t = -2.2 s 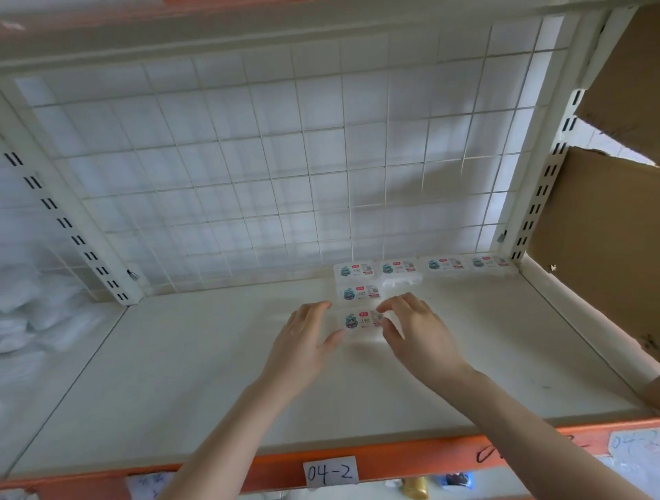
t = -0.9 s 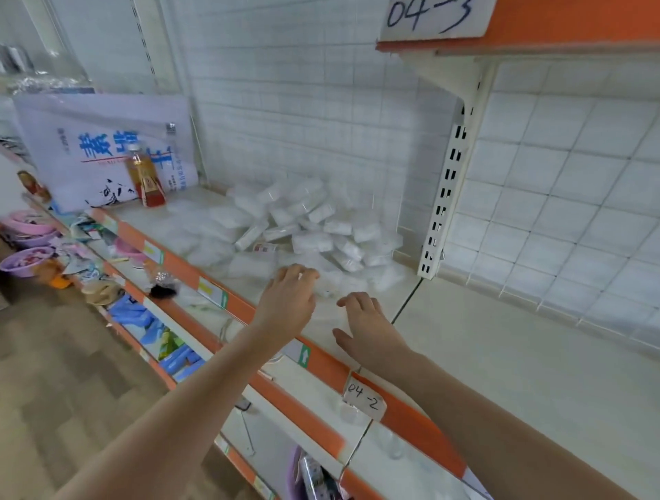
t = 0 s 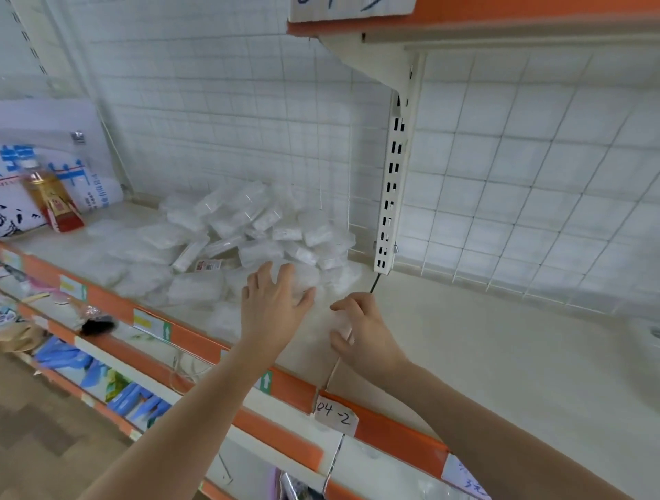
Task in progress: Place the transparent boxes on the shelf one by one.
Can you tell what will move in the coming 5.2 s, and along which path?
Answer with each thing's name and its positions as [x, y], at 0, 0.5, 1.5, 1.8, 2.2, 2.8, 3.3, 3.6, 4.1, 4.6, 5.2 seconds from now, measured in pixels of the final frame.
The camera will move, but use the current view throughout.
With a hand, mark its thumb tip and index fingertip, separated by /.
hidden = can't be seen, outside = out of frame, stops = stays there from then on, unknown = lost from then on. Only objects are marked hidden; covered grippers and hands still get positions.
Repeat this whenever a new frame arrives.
transparent plastic box with label: [297, 279] [490, 361] outside outside outside outside outside outside outside outside outside
transparent plastic box with label: [336, 322] [551, 372] outside outside hidden hidden hidden hidden hidden outside outside
left hand: [310, 292]/[288, 279] [490, 321]/[469, 364] outside outside outside outside outside outside outside outside outside
right hand: [331, 330]/[331, 303] [559, 353]/[563, 341] outside outside outside outside outside outside outside outside outside

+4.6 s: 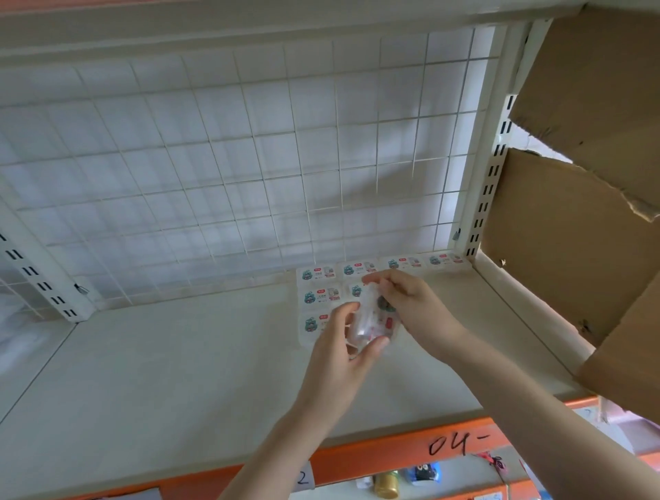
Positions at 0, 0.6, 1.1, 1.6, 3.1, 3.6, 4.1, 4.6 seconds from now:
transparent plastic box with label: [369, 318] [367, 320] [387, 317] [397, 326] [376, 317] stops
left hand: [389, 337]/[368, 309] [352, 321]/[355, 320] [330, 333]/[339, 330] [322, 358]/[334, 342] [240, 361]/[252, 349] outside outside outside
right hand: [383, 281]/[364, 283] [362, 329]/[372, 308] [403, 324]/[400, 306] [400, 341]/[398, 309] [270, 350]/[264, 345] [11, 412]/[14, 406] outside outside

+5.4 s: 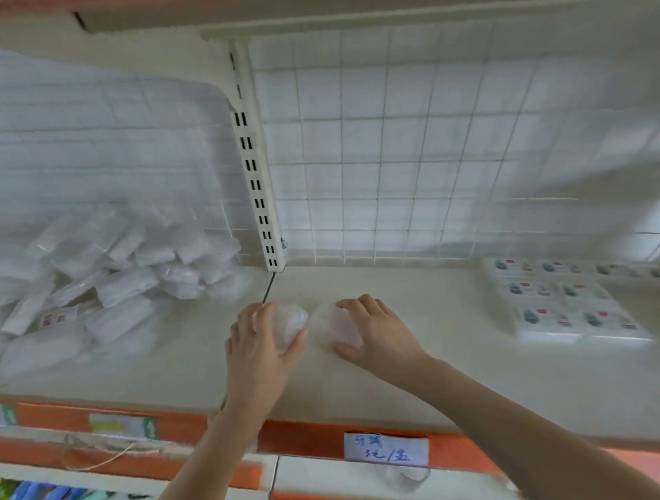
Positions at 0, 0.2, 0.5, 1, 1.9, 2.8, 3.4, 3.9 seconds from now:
transparent plastic box with label: [286, 325] [378, 316] [511, 320] [646, 355] outside outside outside outside
transparent plastic box with label: [343, 326] [431, 324] [587, 343] outside outside outside outside outside
left hand: [302, 331]/[276, 313] [395, 322]/[367, 299] [524, 332]/[492, 290] [658, 376]/[625, 325] outside outside outside outside
right hand: [330, 341]/[334, 297] [419, 340]/[426, 298] [558, 358]/[565, 314] outside outside outside outside outside

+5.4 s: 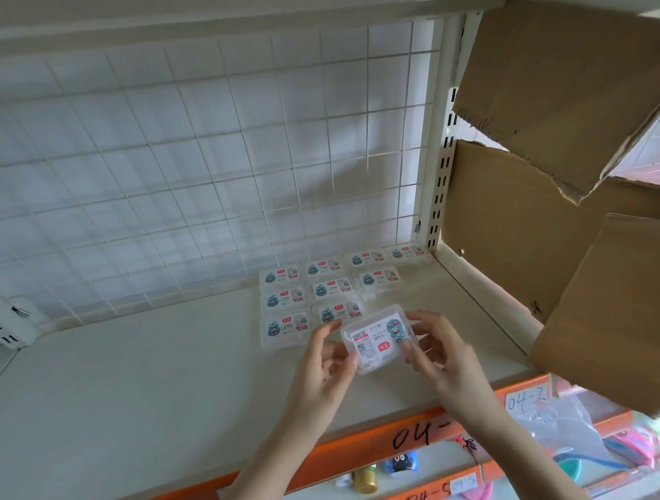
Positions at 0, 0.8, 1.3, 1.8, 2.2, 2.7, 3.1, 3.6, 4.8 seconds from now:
transparent plastic box with label: [377, 339] [373, 348] [405, 304] [392, 306] stops
left hand: [363, 354]/[347, 323] [369, 371]/[352, 324] [345, 358]/[366, 361] [345, 360]/[367, 364] [343, 361]/[368, 367] [269, 374]/[288, 373] outside outside outside
right hand: [405, 342]/[401, 317] [371, 377]/[362, 327] [408, 321]/[405, 292] [405, 319]/[385, 299] [398, 317]/[387, 294] [328, 305]/[323, 300] [119, 366]/[117, 366] outside outside

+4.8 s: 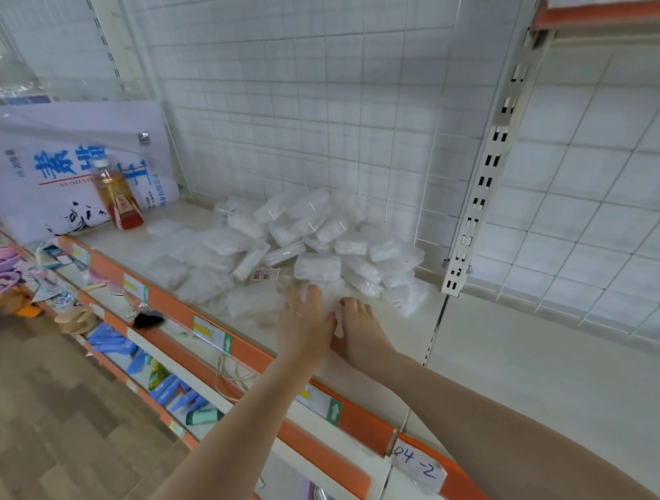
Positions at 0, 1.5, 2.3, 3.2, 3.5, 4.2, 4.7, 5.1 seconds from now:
transparent plastic box with label: [307, 295] outside outside outside outside outside outside outside
transparent plastic box with label: [339, 306] outside hidden hidden hidden outside outside outside
left hand: [327, 307]/[316, 291] outside outside outside outside outside outside outside
right hand: [329, 329]/[341, 304] outside outside outside outside outside outside outside

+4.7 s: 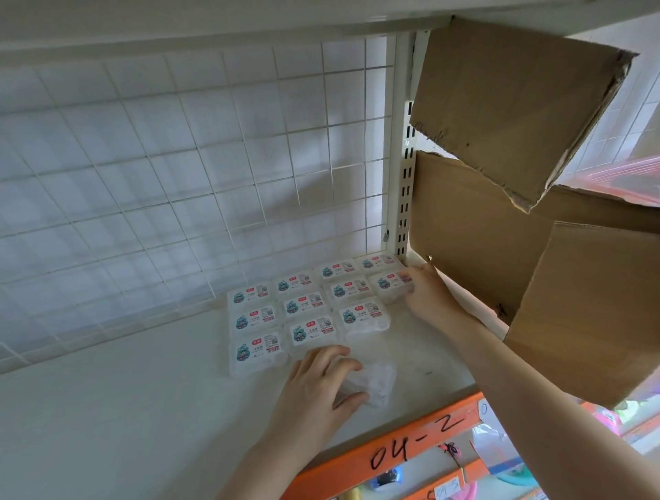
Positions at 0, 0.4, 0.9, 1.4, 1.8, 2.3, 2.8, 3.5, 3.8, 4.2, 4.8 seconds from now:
transparent plastic box with label: [369, 381] [370, 382] [361, 372] [359, 362] [358, 361] [345, 359] [349, 380] [416, 297] [413, 301] stops
left hand: [368, 395]/[361, 368] [373, 387]/[364, 354] [373, 394]/[351, 358] [346, 353]/[352, 365] [361, 380]/[359, 352] [341, 364]/[336, 346] [352, 357]/[342, 336] [322, 377]/[335, 364] [323, 379]/[336, 367] [323, 381]/[336, 369] [273, 386]/[283, 376]
right hand: [407, 288]/[401, 270] [403, 289]/[400, 270] [381, 350]/[372, 337] [374, 357]/[385, 340] [359, 399]/[364, 327] [354, 398]/[364, 323] [363, 400]/[361, 334] [440, 313]/[435, 283] [429, 305]/[424, 285] [394, 307]/[411, 295] [341, 313]/[343, 310]

